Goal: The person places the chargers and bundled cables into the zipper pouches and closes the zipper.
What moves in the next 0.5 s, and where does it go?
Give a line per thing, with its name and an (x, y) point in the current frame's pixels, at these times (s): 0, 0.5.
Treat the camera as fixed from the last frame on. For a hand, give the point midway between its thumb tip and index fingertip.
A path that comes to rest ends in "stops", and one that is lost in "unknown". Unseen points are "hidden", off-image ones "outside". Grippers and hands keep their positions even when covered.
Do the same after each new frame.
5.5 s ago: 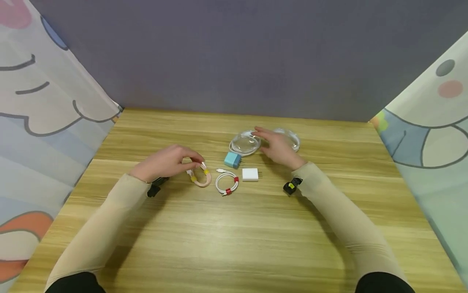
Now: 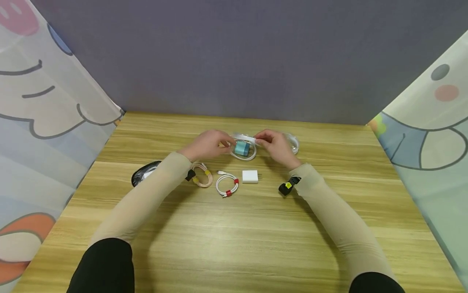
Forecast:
left hand: (232, 148) (202, 165)

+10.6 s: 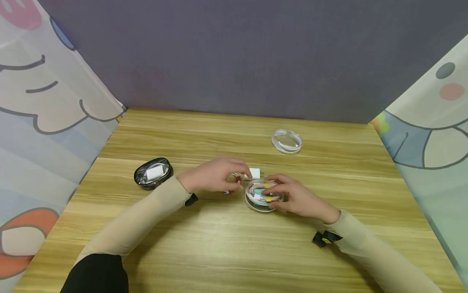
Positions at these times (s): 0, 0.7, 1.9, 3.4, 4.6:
left hand: (246, 186) (252, 206) (257, 206) (256, 207) (262, 197)
right hand: (267, 204) (271, 182) (271, 189) (281, 213) (283, 195)

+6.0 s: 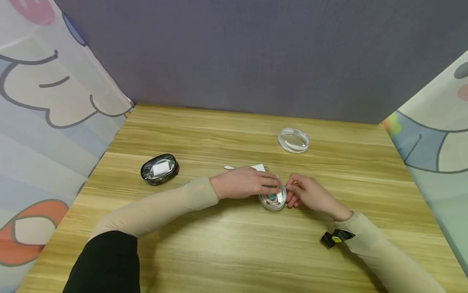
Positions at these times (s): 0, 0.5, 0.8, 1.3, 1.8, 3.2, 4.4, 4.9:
clear zipper pouch with white trim: (272, 194) (272, 194) (271, 195) (274, 193) (276, 192) (276, 190) (259, 203) (231, 207)
blue charger: (272, 196) (272, 195) (271, 196) (274, 195) hidden hidden (262, 203) (231, 208)
coiled pink cable with yellow ties: (273, 196) (273, 196) (272, 197) (275, 195) (277, 192) (276, 191) (259, 204) (232, 208)
left hand: (271, 193) (272, 193) (272, 194) (271, 192) (273, 194) (274, 193) (253, 218) (226, 222)
right hand: (289, 193) (292, 201) (291, 209) (295, 206) (296, 191) (295, 208) (300, 193) (298, 178)

